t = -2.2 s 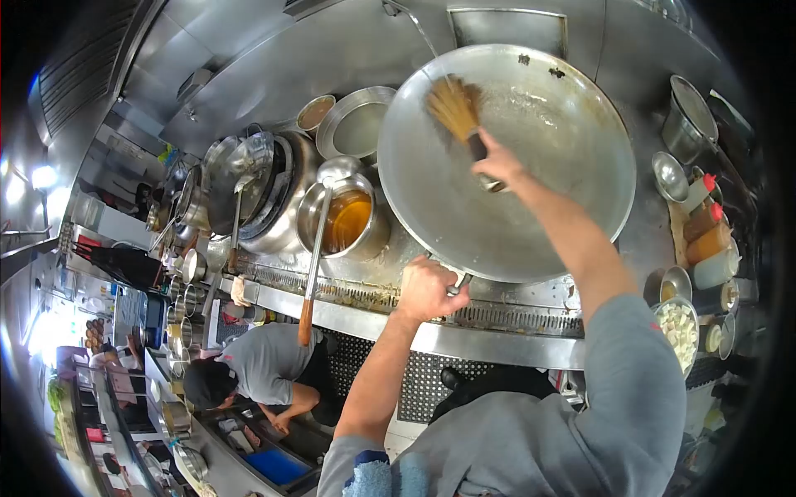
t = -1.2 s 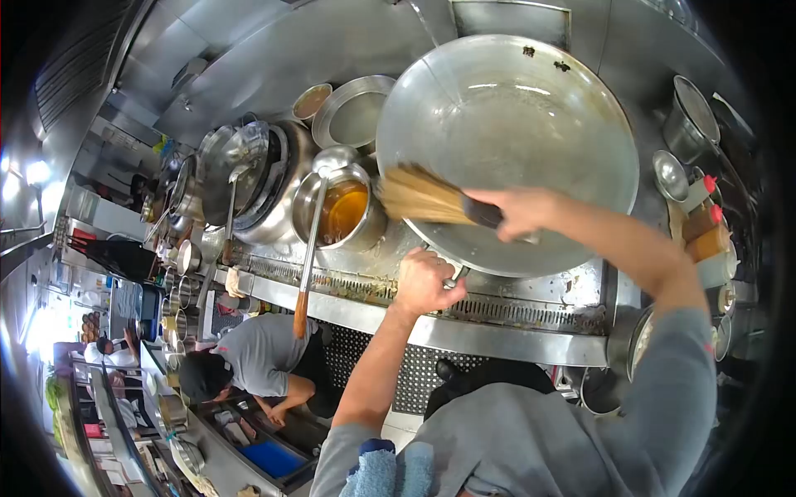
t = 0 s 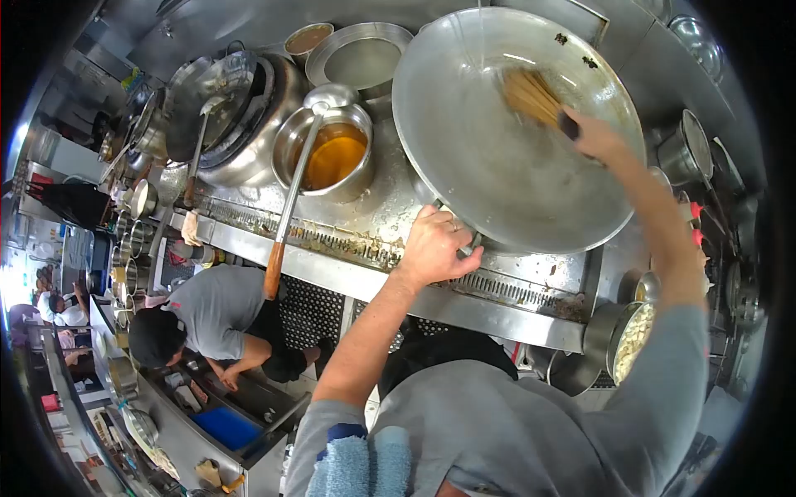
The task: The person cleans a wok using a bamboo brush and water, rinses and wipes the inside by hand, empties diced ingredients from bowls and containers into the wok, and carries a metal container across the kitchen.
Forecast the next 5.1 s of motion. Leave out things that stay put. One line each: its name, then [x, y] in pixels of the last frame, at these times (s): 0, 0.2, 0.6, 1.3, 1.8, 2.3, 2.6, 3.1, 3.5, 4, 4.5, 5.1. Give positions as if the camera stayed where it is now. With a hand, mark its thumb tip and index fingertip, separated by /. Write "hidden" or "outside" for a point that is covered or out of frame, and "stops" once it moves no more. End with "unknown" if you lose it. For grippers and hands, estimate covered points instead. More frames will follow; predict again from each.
large steel wok: [517, 130] [518, 128] [509, 129] [494, 128] [496, 124] [496, 128] [498, 125] [497, 123] [500, 122] [503, 121] [506, 122] [513, 128]
bamboo wok brush: [550, 109] [463, 108] [581, 178] [574, 196] [476, 170] [541, 103] [481, 176] [545, 100] [507, 202] [554, 116] [580, 224] [496, 180]
left hand: [476, 250]/[460, 247] [482, 256]/[464, 247] [491, 265]/[474, 257] [537, 275]/[523, 273] [540, 275]/[527, 271] [537, 273]/[524, 270] [542, 274]/[527, 270] [545, 272]/[532, 269] [545, 272]/[533, 269] [547, 271]/[533, 269] [545, 274]/[531, 270] [546, 279]/[533, 275]
right hand: [580, 147]/[561, 107] [480, 154]/[481, 104] [623, 209]/[592, 164] [618, 229]/[586, 183] [529, 223]/[506, 167] [564, 147]/[555, 108] [533, 228]/[510, 174] [567, 148]/[560, 113] [558, 251]/[528, 194] [579, 162]/[569, 125] [623, 267]/[598, 215] [545, 232]/[523, 179]

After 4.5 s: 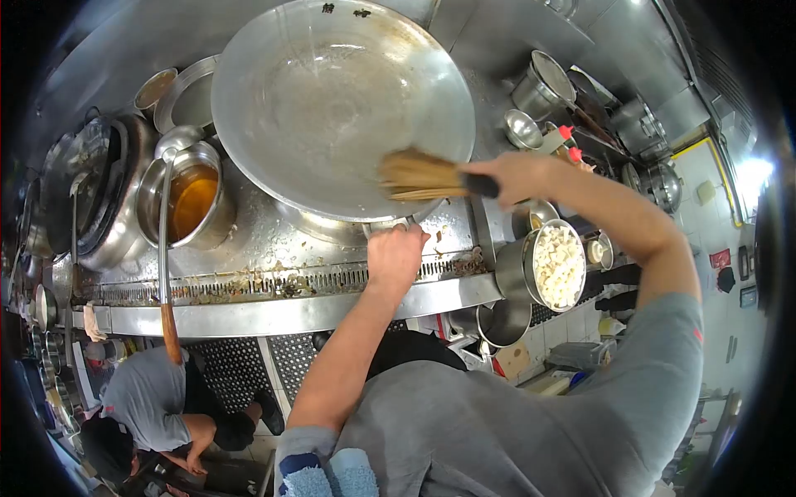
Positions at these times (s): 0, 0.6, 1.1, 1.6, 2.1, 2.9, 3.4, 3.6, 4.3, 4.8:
large steel wok: [342, 109] [349, 112] [343, 118] [332, 123] [338, 118] [351, 118] [343, 126] [342, 126] [344, 106] [338, 109]
bamboo wok brush: [444, 179] [345, 167] [365, 86] [379, 177] [330, 98] [307, 122] [346, 191] [439, 158] [408, 177] [314, 104]
left hand: [426, 238]/[411, 240] [429, 242]/[414, 243] [441, 244]/[424, 247] [434, 259]/[437, 252] [445, 265]/[421, 264] [440, 268]/[416, 268] [429, 276]/[407, 275] [428, 275]/[405, 275] [414, 247]/[398, 247] [419, 236]/[405, 237]
right hand: [503, 200]/[460, 164] [409, 198]/[373, 158] [394, 122]/[379, 89] [453, 202]/[403, 159] [366, 133]/[353, 100] [356, 153]/[333, 112] [427, 215]/[374, 179] [496, 173]/[457, 146] [473, 192]/[428, 163] [349, 144]/[337, 103]

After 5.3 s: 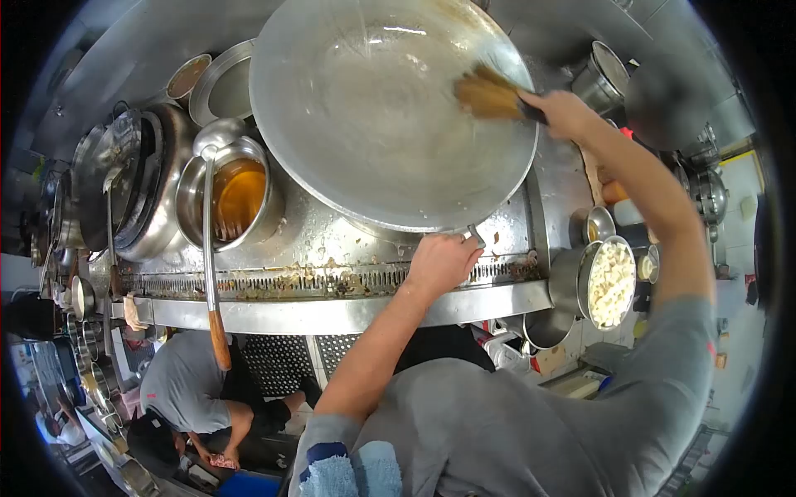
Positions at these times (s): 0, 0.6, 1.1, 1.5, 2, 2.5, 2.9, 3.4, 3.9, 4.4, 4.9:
large steel wok: [393, 104] [404, 104] [402, 123] [403, 123] [401, 123] [399, 123] [399, 122] [409, 113] [415, 117] stops
bamboo wok brush: [504, 101] [485, 190] [374, 110] [544, 169] [381, 131] [458, 80] [444, 189] [469, 138] [144, 241] [171, 280] [178, 271]
left hand: [480, 252]/[469, 251] [481, 267]/[468, 265] [494, 285]/[480, 282] [495, 284]/[481, 281] [494, 285]/[483, 280] [497, 288]/[471, 286] [484, 291]/[457, 290] [475, 279]/[450, 241] [166, 303]/[155, 267] [169, 307]/[171, 296] [173, 296]/[166, 292]
right hand: [550, 132]/[516, 96] [552, 223]/[508, 179] [414, 159]/[399, 112] [609, 207]/[563, 162] [440, 180]/[413, 133] [500, 113]/[474, 80] [520, 212]/[470, 173] [503, 233]/[501, 143] [192, 358]/[153, 261] [323, 359]/[301, 294] [459, 366]/[475, 320]

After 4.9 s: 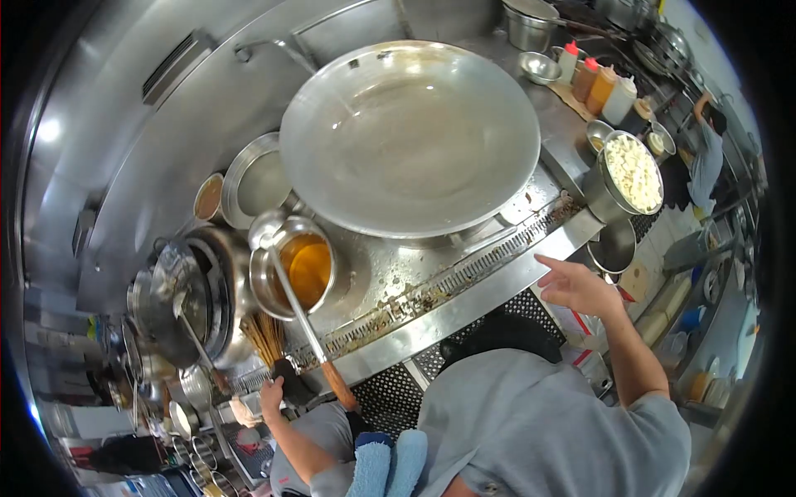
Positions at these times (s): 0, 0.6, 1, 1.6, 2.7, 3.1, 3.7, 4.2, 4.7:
large steel wok: [409, 139] [409, 139] [409, 139] [407, 140] [362, 33] [351, 20] [351, 23] [430, 123] [422, 139]
swivel faucet spout: [282, 48] [277, 42] [229, 68] [221, 89] stops
left hand: [279, 378]/[270, 377] [304, 55]/[303, 40] [250, 97]/[241, 98] [517, 231]/[499, 238] outside outside outside [536, 156]/[533, 179] [528, 215]/[515, 229]
right hand: [546, 299]/[538, 256] [579, 273]/[574, 251] [592, 286]/[588, 271] [598, 326]/[599, 328] [606, 298]/[606, 299] [606, 302]/[606, 300] [609, 305]/[608, 304] [597, 298]/[599, 298] [588, 284]/[587, 284]

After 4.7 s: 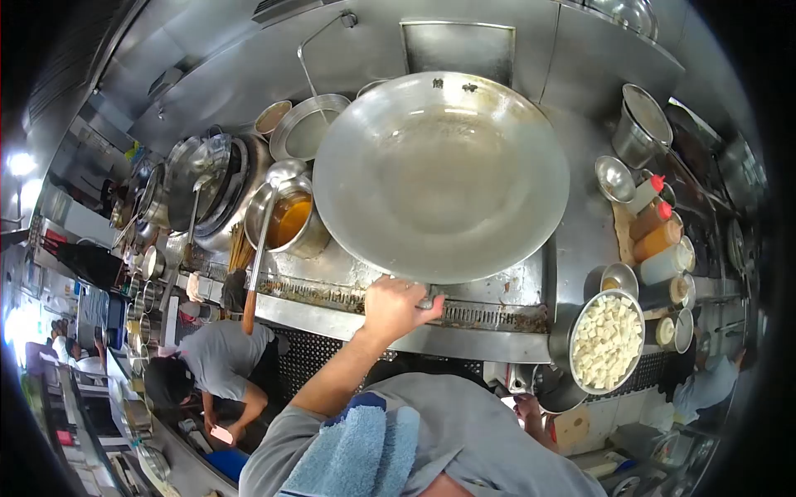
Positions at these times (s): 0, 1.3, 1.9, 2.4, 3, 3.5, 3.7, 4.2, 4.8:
large steel wok: [440, 178] [446, 178] [446, 178] [446, 178] [429, 178] stops
swivel faucet spout: [303, 48] [361, 42] stops
left hand: [439, 301]/[415, 303] [376, 71]/[379, 70] [366, 60]/[369, 57] [399, 176]/[397, 162] [433, 307]/[413, 303] [422, 297]/[399, 298] stops
right hand: [513, 398]/[513, 397] [486, 437]/[484, 439] [475, 453]/[481, 455] [504, 406]/[505, 400] [410, 158]/[406, 157] [368, 80]/[370, 78] [342, 113]/[344, 109] [371, 107]/[373, 108] [410, 176]/[413, 165]

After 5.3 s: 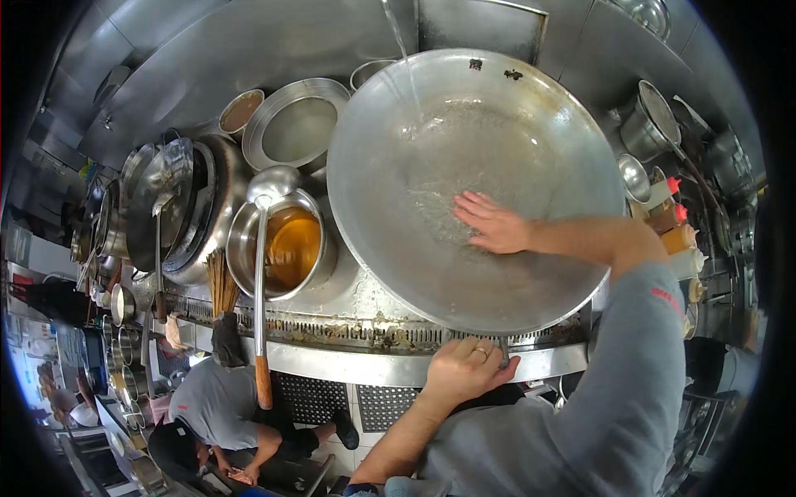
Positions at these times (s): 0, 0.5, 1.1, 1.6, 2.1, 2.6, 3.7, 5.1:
left hand: [511, 358]/[487, 365] [517, 354]/[495, 362] [517, 354]/[496, 360] [518, 354]/[494, 361] [516, 355]/[493, 364] [519, 359]/[493, 363] [518, 365]/[493, 364] [430, 115]/[430, 115]
right hand: [477, 234]/[464, 204] [404, 214]/[400, 183] [402, 163]/[409, 134] [537, 213]/[519, 193] [432, 247]/[417, 228] [432, 215]/[437, 216] [531, 188]/[526, 178] [571, 360]/[568, 351]

